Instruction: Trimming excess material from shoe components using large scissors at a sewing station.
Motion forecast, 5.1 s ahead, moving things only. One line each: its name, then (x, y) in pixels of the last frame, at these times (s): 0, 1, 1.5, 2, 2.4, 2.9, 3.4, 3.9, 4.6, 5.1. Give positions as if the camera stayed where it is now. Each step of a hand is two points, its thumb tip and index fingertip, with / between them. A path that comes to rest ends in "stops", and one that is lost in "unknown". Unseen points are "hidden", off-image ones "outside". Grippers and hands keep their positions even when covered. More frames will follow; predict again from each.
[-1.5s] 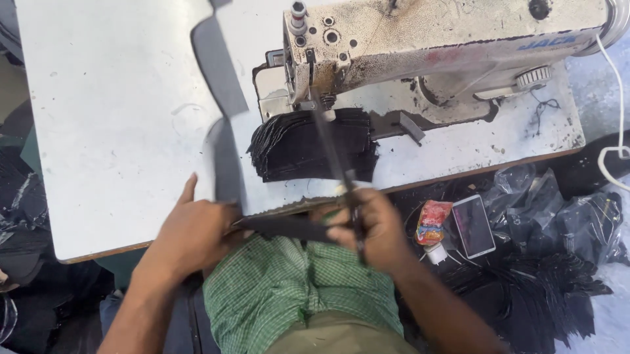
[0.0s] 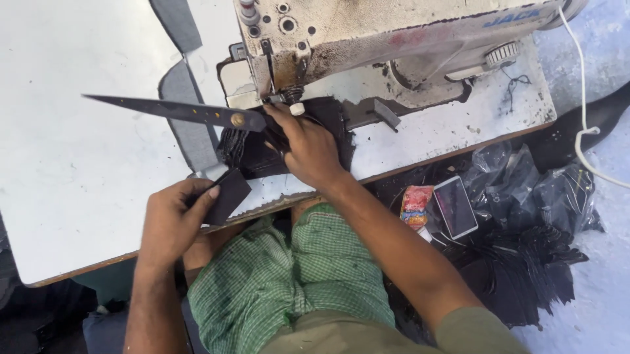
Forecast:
large tailor scissors: (234, 119) (316, 227) (258, 130) (266, 134) (277, 145) (273, 141) (270, 140) (271, 140) (261, 228) (357, 154)
stack of black fabric pieces: (281, 141) (281, 141) (287, 143) (293, 157) (291, 163) (286, 163) (288, 162) (292, 165) (306, 157) (306, 157)
curved black and grey fabric piece: (228, 194) (229, 198) (250, 178) (251, 201) (249, 203) (251, 204) (250, 204) (224, 217) (262, 261) (307, 186)
left hand: (216, 194)/(213, 187) (214, 198)/(213, 194) (242, 138)/(229, 130) (246, 163)/(236, 149) (248, 166)/(237, 150) (240, 166)/(227, 154) (236, 166)/(225, 157) (204, 186)/(198, 166) (266, 291)/(260, 253) (266, 219)/(258, 216)
right hand: (281, 141)/(269, 105) (330, 267)/(323, 244) (315, 147)/(295, 110) (293, 160)/(299, 124) (293, 168)/(304, 133) (290, 167)/(302, 131) (290, 167)/(302, 131) (291, 169)/(304, 128) (277, 273)/(276, 231) (344, 172)/(366, 152)

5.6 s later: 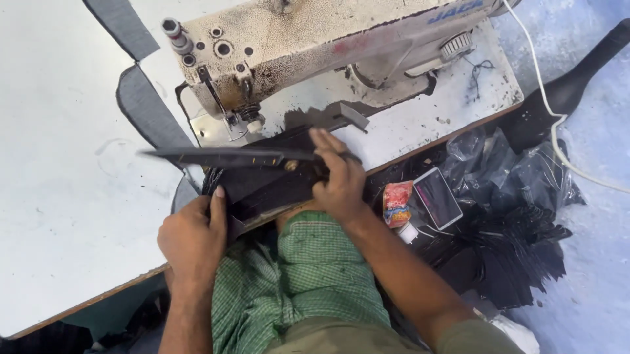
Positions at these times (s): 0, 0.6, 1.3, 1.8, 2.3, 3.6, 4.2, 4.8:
large tailor scissors: (287, 162) (209, 169) (209, 167) (232, 181) (315, 245) (276, 234) (307, 136) (214, 169)
curved black and grey fabric piece: (184, 197) (179, 199) (217, 237) (219, 237) (192, 248) (240, 293) (239, 203) hidden
curved black and grey fabric piece: (153, 113) (153, 113) (153, 113) (153, 113) (153, 113) (186, 255) (162, 207) (162, 207)
left hand: (219, 190)/(214, 210) (215, 211)/(207, 228) (206, 247)/(204, 247) (203, 245)/(204, 243) (198, 243)/(200, 240) (243, 288)/(243, 276) (229, 209)/(220, 219) (225, 191)/(217, 210)
right hand: (320, 165)/(318, 151) (267, 179)/(240, 153) (262, 178)/(244, 149) (261, 207)/(262, 168) (351, 294)/(332, 260) (289, 289)/(282, 248) (313, 145)/(332, 129) (272, 172)/(245, 147)

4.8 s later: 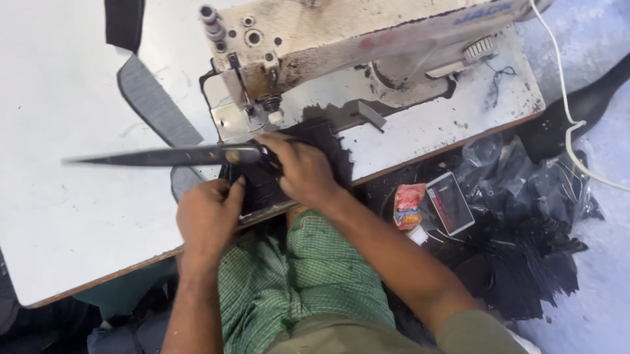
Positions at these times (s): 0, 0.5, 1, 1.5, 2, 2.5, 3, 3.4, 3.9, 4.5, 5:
large tailor scissors: (231, 155) (222, 150) (217, 143) (280, 210) (318, 251) (297, 238) (349, 168) (305, 125) (230, 153) (266, 172) (314, 248)
curved black and grey fabric piece: (184, 182) (184, 182) (214, 232) (217, 233) (212, 232) (221, 256) (267, 238) (275, 180) hidden hidden hidden
curved black and grey fabric piece: (157, 103) (157, 103) (157, 103) (157, 103) (157, 103) (157, 103) (163, 205) (187, 191) (190, 187) (226, 234) (229, 234)
left hand: (241, 178)/(231, 197) (224, 196)/(218, 210) (202, 238)/(205, 236) (201, 239)/(204, 233) (205, 235)/(208, 234) (212, 261)/(211, 250) (226, 277)/(221, 266) (237, 187)/(229, 210) (233, 205)/(219, 220) (212, 236)/(215, 232) (215, 239)/(217, 233)
right hand: (287, 162)/(264, 136) (278, 165)/(259, 136) (277, 159)/(255, 129) (301, 259)/(294, 218) (353, 299)/(336, 265) (323, 284)/(316, 251) (330, 217)/(344, 182) (328, 138)/(336, 114) (265, 170)/(265, 143) (283, 216)/(288, 174) (348, 294)/(330, 257)

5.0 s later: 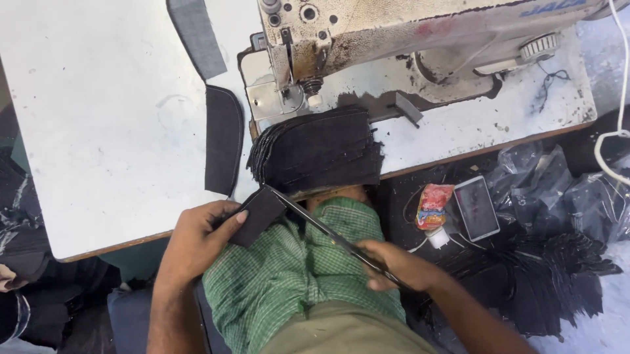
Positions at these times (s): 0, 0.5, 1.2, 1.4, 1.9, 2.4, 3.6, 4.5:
large tailor scissors: (337, 239) (317, 205) (397, 121) (354, 109) (263, 138) (321, 191) (279, 186) (387, 101)
curved black and grey fabric piece: (258, 214) (278, 231) (318, 169) (318, 162) hidden hidden hidden hidden
curved black and grey fabric piece: (223, 140) (223, 140) (223, 140) (223, 140) (250, 190) (248, 205) (247, 214) (322, 164)
left hand: (244, 218)/(245, 213) (260, 239)/(260, 228) (273, 209)/(260, 212) (275, 171)/(263, 182) (269, 196)/(259, 196) (256, 207)/(252, 203) (248, 262)/(263, 240) (274, 187)/(264, 193)
right hand: (368, 290)/(351, 251) (329, 257)/(328, 219) (368, 150)/(397, 128) (359, 129)/(382, 114) (297, 158)/(298, 127) (339, 249)/(332, 195) (273, 253)/(279, 218) (376, 136)/(403, 113)

